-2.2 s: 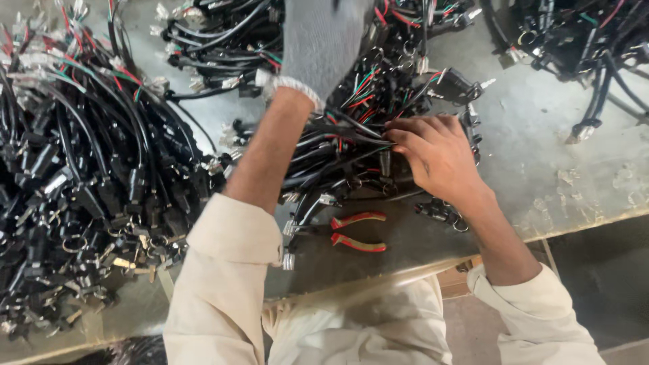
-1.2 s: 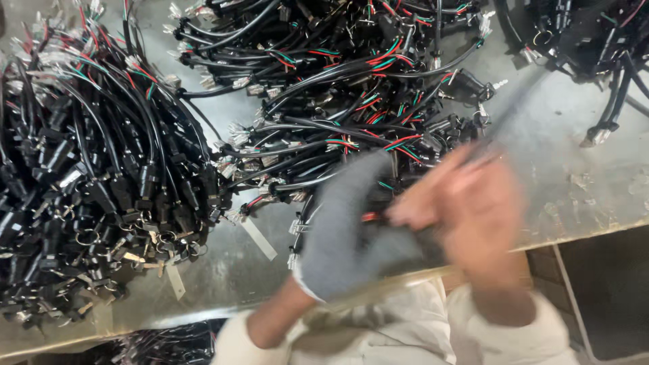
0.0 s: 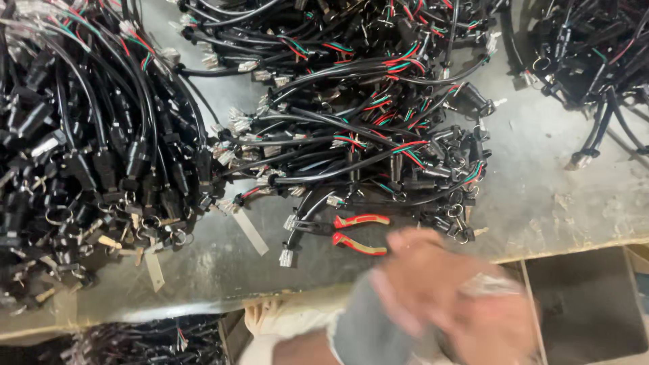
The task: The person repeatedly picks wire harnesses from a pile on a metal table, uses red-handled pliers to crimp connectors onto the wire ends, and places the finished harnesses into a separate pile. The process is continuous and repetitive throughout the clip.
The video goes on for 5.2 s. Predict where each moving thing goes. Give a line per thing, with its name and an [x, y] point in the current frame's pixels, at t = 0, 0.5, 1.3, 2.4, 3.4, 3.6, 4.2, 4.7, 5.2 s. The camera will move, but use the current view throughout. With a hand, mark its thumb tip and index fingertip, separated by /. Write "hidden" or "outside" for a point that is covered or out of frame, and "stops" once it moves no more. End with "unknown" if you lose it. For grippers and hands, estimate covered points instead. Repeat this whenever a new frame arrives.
red-handled pliers: [349, 231] [349, 231] [349, 231] [349, 231] [389, 254] [366, 253] [358, 262] [354, 265] [364, 271]
black ignition switch wire harness: [426, 304] [418, 268] [302, 222] [316, 239] [359, 222] [371, 225] [355, 222] [368, 220] [375, 240]
left hand: [454, 298]/[458, 279] [371, 279]/[377, 269] [359, 268]/[341, 228] [360, 284]/[361, 279] [322, 259]/[342, 233] [322, 264]/[326, 226] [342, 282]/[322, 234] [316, 273]/[317, 234] [334, 305]/[337, 251]
right hand: [506, 291]/[439, 270] [584, 210]/[543, 219] [380, 264]/[362, 234] [352, 287]/[342, 269] [362, 258]/[361, 251] [354, 256]/[355, 231] [351, 270]/[350, 247] [342, 275]/[357, 254] [344, 272]/[354, 252]

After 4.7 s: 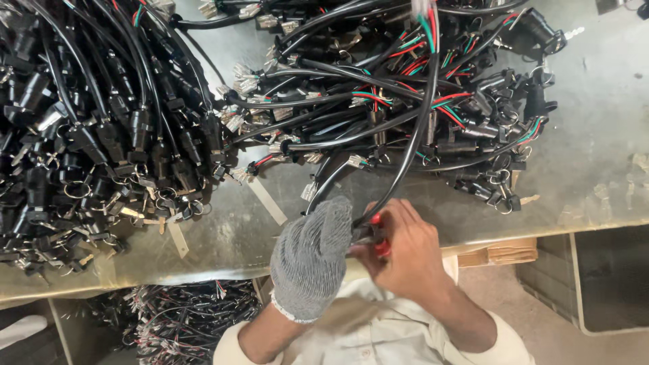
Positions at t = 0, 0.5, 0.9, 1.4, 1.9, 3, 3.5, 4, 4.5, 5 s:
red-handled pliers: [377, 235] [389, 241] [374, 195] [384, 192] stops
black ignition switch wire harness: [393, 188] [400, 211] [102, 137] hidden hidden hidden hidden hidden hidden hidden
black ignition switch wire harness: hidden hidden hidden [522, 108] [376, 252] [446, 270] [298, 194] [294, 231] [329, 156] [316, 256]
left hand: [337, 243]/[337, 205] [354, 281]/[358, 223] [165, 200]/[113, 160] [420, 223]/[387, 146] [346, 206]/[367, 189] [443, 288]/[426, 260] [359, 226]/[357, 210] [374, 237]/[339, 183] [378, 225]/[355, 180] [380, 306]/[386, 282]
right hand: [365, 244]/[381, 223] [367, 241]/[379, 221] [363, 196]/[392, 155] [544, 102]/[526, 120] [390, 237]/[384, 229] outside/[596, 335] [379, 227]/[365, 211] [403, 226]/[383, 197] [388, 226]/[380, 224] [397, 284]/[375, 253]

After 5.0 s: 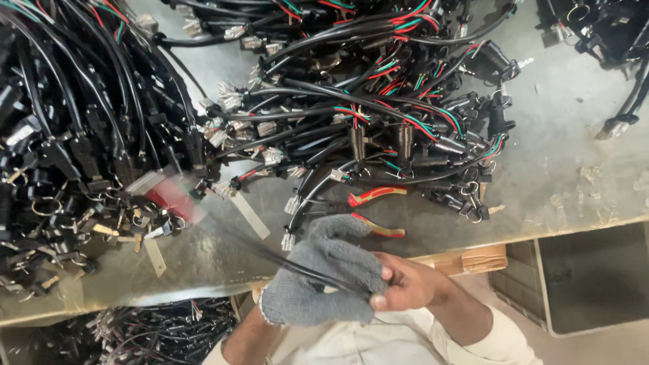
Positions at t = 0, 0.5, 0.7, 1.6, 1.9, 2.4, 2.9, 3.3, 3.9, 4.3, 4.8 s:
red-handled pliers: [365, 209] [358, 210] [355, 211] [412, 215] [365, 235] [363, 246] [365, 246] [353, 247] [356, 240] [377, 256] [349, 228]
black ignition switch wire harness: [299, 270] [294, 170] [285, 178] [357, 194] [385, 219] [367, 200] [364, 208] [361, 198] [363, 196] [388, 248] [315, 211]
left hand: [363, 316]/[369, 292] [321, 221]/[329, 195] [293, 231]/[300, 212] [309, 250]/[328, 224] [322, 257]/[329, 218] [345, 268]/[317, 215] [318, 255]/[310, 223] [334, 263]/[311, 211] [332, 248]/[314, 198] [343, 299]/[351, 237] [302, 250]/[284, 212]
right hand: [379, 295]/[356, 266] [340, 263]/[363, 208] [343, 228]/[359, 195] [391, 234]/[378, 202] [363, 243]/[351, 222] [352, 253]/[348, 226] [357, 253]/[363, 232] [348, 252]/[353, 233] [352, 246]/[354, 225] [336, 242]/[369, 239] [337, 238]/[356, 213]

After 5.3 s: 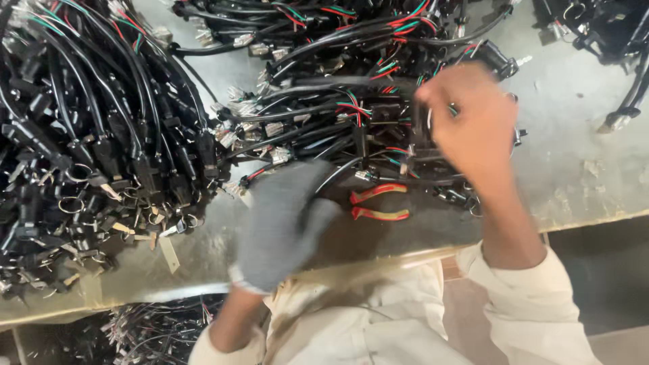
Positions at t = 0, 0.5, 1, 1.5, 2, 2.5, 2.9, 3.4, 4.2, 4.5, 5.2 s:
black ignition switch wire harness: [406, 89] [374, 178] [342, 293] [367, 244] [427, 247] [289, 255] [297, 272] [302, 241] [364, 239] hidden hidden
left hand: [331, 211]/[325, 179] [389, 232]/[385, 211] [362, 223]/[367, 205] [359, 277]/[369, 268] [381, 256]/[372, 243] [344, 239]/[328, 219] [352, 258]/[332, 238] [356, 254]/[348, 229] [355, 262]/[351, 229] [352, 267]/[352, 237] [420, 244]/[410, 209]
right hand: [425, 92]/[434, 91] [393, 198]/[381, 203] [332, 338]/[323, 309] [376, 276]/[375, 244] [588, 231]/[573, 208] [366, 240]/[367, 217] [373, 241]/[361, 219] [366, 246]/[356, 223] [405, 242]/[397, 212] unknown

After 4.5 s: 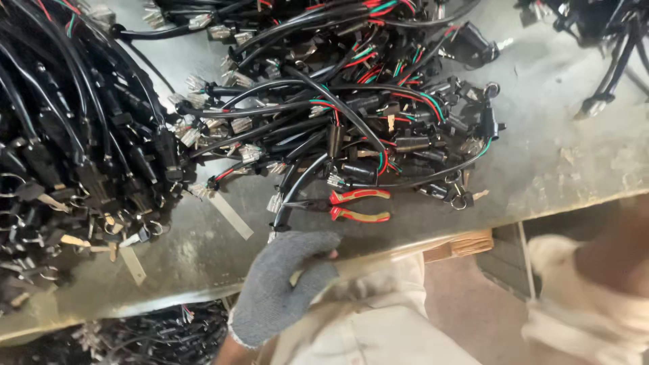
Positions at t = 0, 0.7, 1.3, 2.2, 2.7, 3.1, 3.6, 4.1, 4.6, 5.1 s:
black ignition switch wire harness: hidden [432, 158] [312, 266] [414, 255] [268, 238] [274, 292] [280, 312] [269, 263] [384, 230] [428, 230]
left hand: [333, 270]/[332, 239] [402, 246]/[392, 209] [229, 241]/[254, 222] [367, 267]/[354, 250] [316, 245]/[307, 220] [322, 273]/[313, 253] [332, 292]/[327, 264] [334, 257]/[322, 240] [360, 248]/[377, 226] [363, 267]/[372, 246]

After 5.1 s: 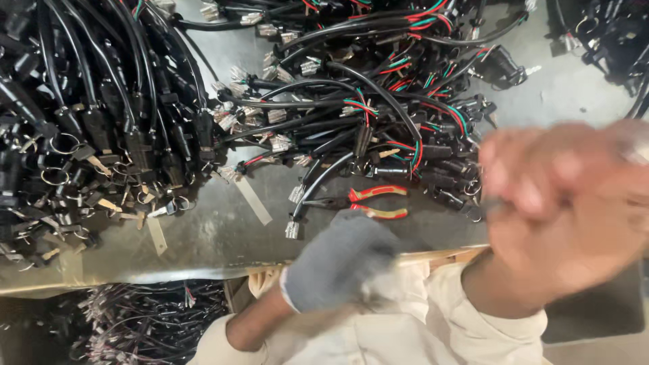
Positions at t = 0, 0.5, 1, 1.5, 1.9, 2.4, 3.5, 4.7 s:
red-handled pliers: [366, 202] [366, 202] [366, 202] [366, 202] [366, 202] [366, 202] [410, 211] [365, 244]
black ignition switch wire harness: [446, 228] [284, 236] [280, 226] [298, 204] [307, 202] [295, 233] [353, 201] [366, 204]
left hand: [375, 262]/[386, 243] [339, 238]/[328, 216] [345, 240]/[334, 215] [341, 239]/[335, 206] [360, 258]/[365, 223] [353, 259]/[357, 249] [311, 241]/[334, 213] [336, 254]/[322, 222]
right hand: [600, 140]/[524, 140] [359, 242]/[352, 209] [362, 245]/[353, 212] [357, 239]/[350, 220] [365, 253]/[354, 237] [353, 276]/[339, 247] [389, 211]/[358, 193] [361, 246]/[371, 230]

